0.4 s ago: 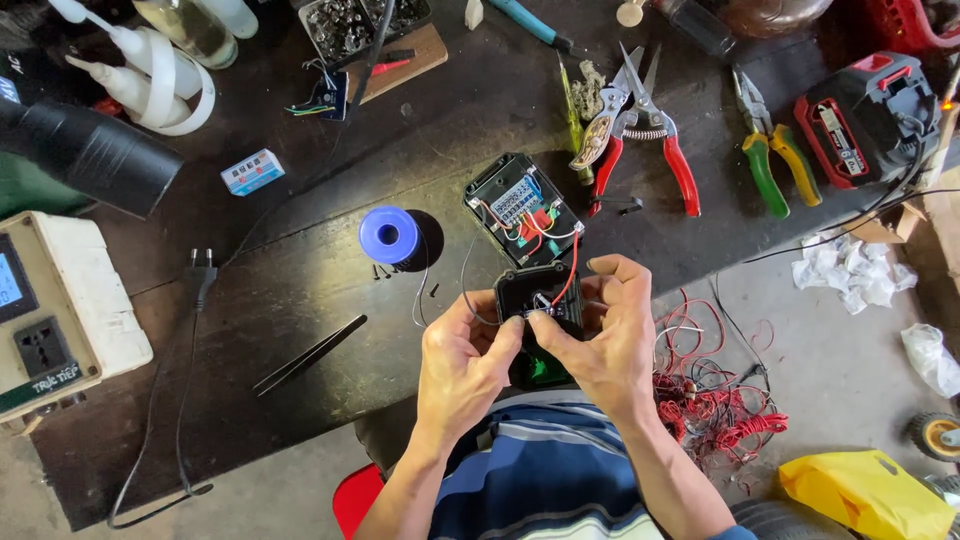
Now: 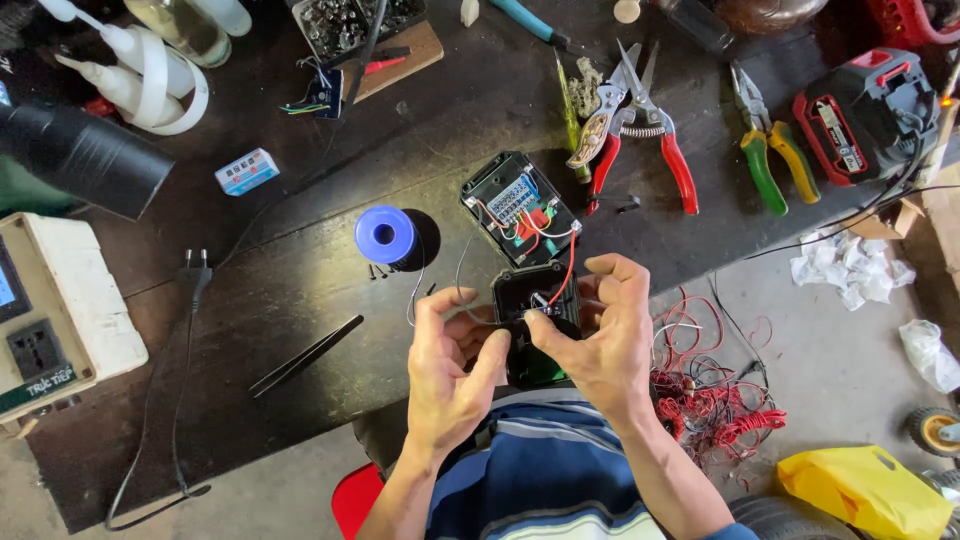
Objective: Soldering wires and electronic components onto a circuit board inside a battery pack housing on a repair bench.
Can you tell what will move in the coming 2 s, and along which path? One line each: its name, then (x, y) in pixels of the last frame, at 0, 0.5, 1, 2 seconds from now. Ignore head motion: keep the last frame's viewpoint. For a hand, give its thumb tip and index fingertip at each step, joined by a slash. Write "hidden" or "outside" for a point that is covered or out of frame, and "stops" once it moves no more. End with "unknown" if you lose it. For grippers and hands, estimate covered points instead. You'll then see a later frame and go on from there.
green and yellow handled pliers: (770, 139) (770, 139) (770, 139) (745, 222)
left hand: (504, 336)/(476, 302) (507, 328)/(518, 321) (509, 333)/(508, 325) (500, 343)/(508, 331)
right hand: (531, 320)/(591, 268) (532, 324)/(580, 282) (681, 279)/(683, 272) (815, 219)/(791, 213)

